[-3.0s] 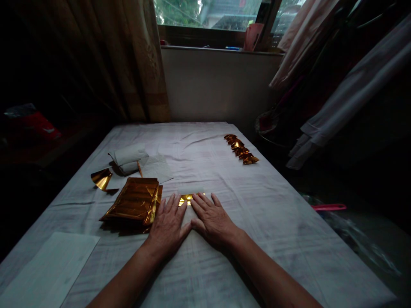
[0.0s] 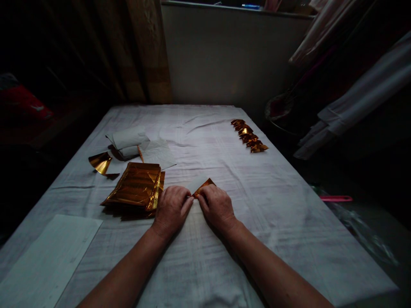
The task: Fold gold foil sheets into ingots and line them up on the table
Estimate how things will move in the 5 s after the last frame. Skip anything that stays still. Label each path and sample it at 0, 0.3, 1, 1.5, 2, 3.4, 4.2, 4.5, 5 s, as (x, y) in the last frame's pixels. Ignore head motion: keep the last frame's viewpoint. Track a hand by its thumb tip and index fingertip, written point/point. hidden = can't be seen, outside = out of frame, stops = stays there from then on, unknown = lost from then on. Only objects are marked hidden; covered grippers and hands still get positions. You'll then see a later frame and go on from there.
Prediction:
left hand: (191, 198)/(189, 200) (192, 196)/(189, 198) (186, 195)/(190, 197) (198, 200)/(202, 194) (201, 192)/(199, 193) (194, 197)/(192, 199) stops
right hand: (199, 195)/(201, 198) (198, 195)/(200, 198) (205, 196)/(204, 199) (204, 195)/(202, 197) (213, 195)/(204, 186) (202, 194)/(206, 199) (201, 195)/(206, 199) (203, 195)/(205, 197) (209, 193)/(206, 196)

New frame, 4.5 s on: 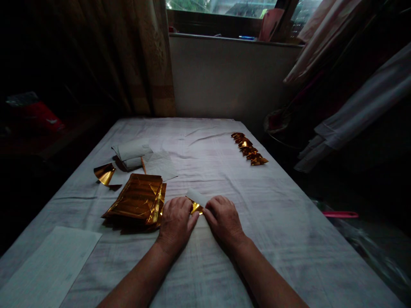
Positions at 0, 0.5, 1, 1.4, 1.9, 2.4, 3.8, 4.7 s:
right hand: (205, 208)/(207, 211) (211, 206)/(207, 209) (202, 205)/(205, 209) (205, 204)/(206, 207) (207, 208)/(205, 211) (199, 217)/(198, 211) (206, 211)/(204, 213) (206, 206)/(205, 207)

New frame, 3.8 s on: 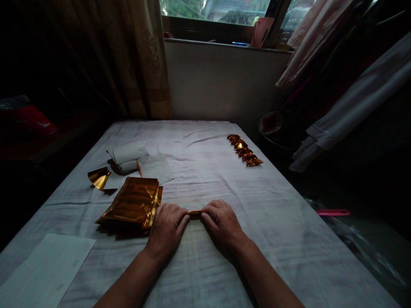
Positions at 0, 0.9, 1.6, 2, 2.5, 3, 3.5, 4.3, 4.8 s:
gold foil sheet: (195, 213) (194, 210) (194, 210) (189, 212) (197, 209) (196, 210) (194, 210) (202, 209) (204, 211)
left hand: (188, 217)/(187, 218) (186, 211)/(186, 211) (186, 212)/(188, 213) (185, 213)/(187, 214) (193, 218)/(197, 209) (190, 232)/(193, 212) (186, 228)/(189, 212) (196, 209)/(199, 208) (200, 212)/(201, 214)
right hand: (202, 214)/(201, 216) (202, 209)/(202, 209) (202, 209)/(201, 210) (189, 228)/(188, 205) (199, 230)/(199, 205) (198, 230)/(200, 204) (199, 228)/(199, 204) (204, 223)/(201, 203) (207, 221)/(201, 207)

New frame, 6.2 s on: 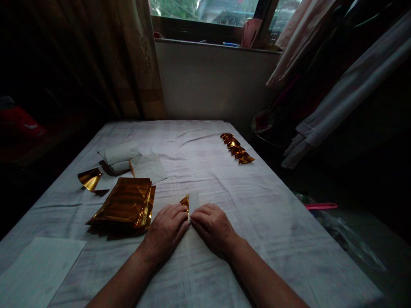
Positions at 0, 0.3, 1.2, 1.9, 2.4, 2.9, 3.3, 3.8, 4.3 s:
left hand: (187, 222)/(189, 218) (187, 219)/(188, 219) (190, 219)/(188, 219) (189, 220)/(187, 220) (189, 220)/(187, 220) (187, 220)/(187, 220) (183, 220)/(190, 211) (180, 215)/(191, 205) (183, 214)/(193, 209)
right hand: (192, 221)/(189, 221) (195, 215)/(192, 216) (194, 214)/(194, 217) (198, 210)/(196, 213) (196, 213)/(195, 213) (203, 198)/(197, 189) (198, 199)/(197, 199) (199, 203)/(198, 204) (201, 212)/(196, 200)

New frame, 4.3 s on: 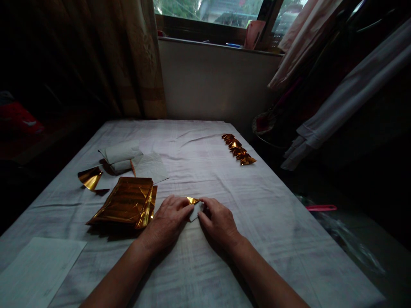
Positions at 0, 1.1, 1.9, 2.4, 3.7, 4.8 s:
left hand: (185, 215)/(195, 209) (186, 216)/(196, 209) (186, 216)/(198, 206) (190, 219)/(200, 213) (187, 219)/(193, 207) (186, 220)/(184, 218)
right hand: (203, 213)/(198, 201) (206, 210)/(200, 204) (203, 214)/(195, 210) (204, 211)/(196, 207) (201, 218)/(194, 211) (195, 221)/(192, 215)

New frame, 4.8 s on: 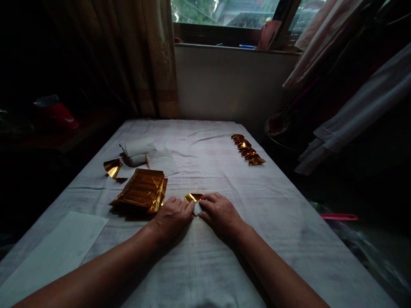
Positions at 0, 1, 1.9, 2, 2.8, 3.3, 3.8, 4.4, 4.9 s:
left hand: (192, 210)/(190, 209) (179, 208)/(187, 200) (183, 206)/(183, 207) (183, 205)/(182, 206) (182, 201)/(182, 201) (183, 203)/(186, 201) (184, 203)/(187, 201) (193, 212)/(197, 199) (186, 212)/(190, 201)
right hand: (200, 213)/(198, 207) (204, 204)/(199, 203) (200, 203)/(198, 205) (200, 202)/(199, 205) (201, 198)/(199, 199) (203, 196)/(200, 196) (190, 214)/(189, 195) (194, 213)/(196, 194) (195, 212)/(196, 194)

